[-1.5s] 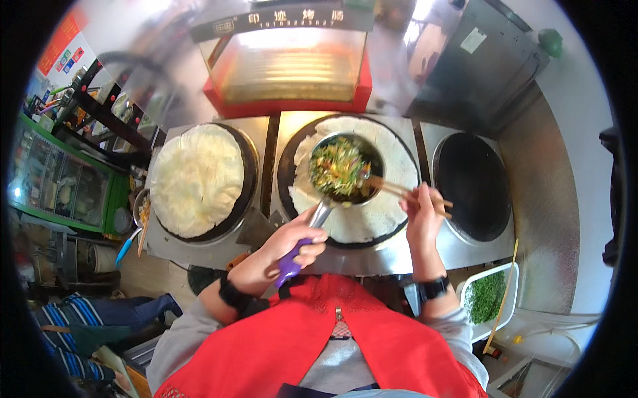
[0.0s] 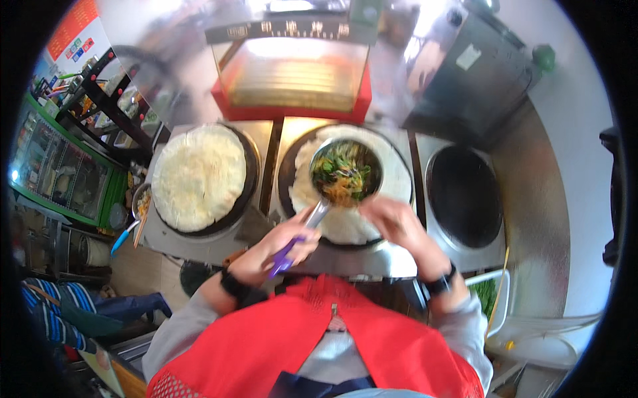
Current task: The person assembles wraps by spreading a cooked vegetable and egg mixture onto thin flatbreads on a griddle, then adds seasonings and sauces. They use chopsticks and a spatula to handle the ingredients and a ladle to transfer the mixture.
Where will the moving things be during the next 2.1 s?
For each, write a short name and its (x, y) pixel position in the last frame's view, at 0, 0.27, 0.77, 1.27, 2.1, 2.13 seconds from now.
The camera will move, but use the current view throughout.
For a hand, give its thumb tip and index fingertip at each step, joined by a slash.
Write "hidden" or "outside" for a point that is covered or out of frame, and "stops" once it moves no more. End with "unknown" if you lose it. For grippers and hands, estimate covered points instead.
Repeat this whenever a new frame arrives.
steel saucepan with purple handle: (345, 174) (350, 171) (358, 165) (353, 161) (335, 171) (337, 168)
pair of wooden chopsticks: (371, 207) (366, 202) (374, 188) (369, 186) (389, 202) (380, 206)
left hand: (312, 235)/(324, 207) (310, 230)/(324, 204) (317, 227)/(330, 201) (311, 225)/(324, 197) (302, 224)/(315, 198) (305, 224)/(316, 198)
right hand: (371, 215)/(368, 211) (376, 203)/(374, 200) (379, 199)/(381, 193) (382, 199)/(382, 192) (376, 195)/(376, 192) (374, 195)/(374, 191)

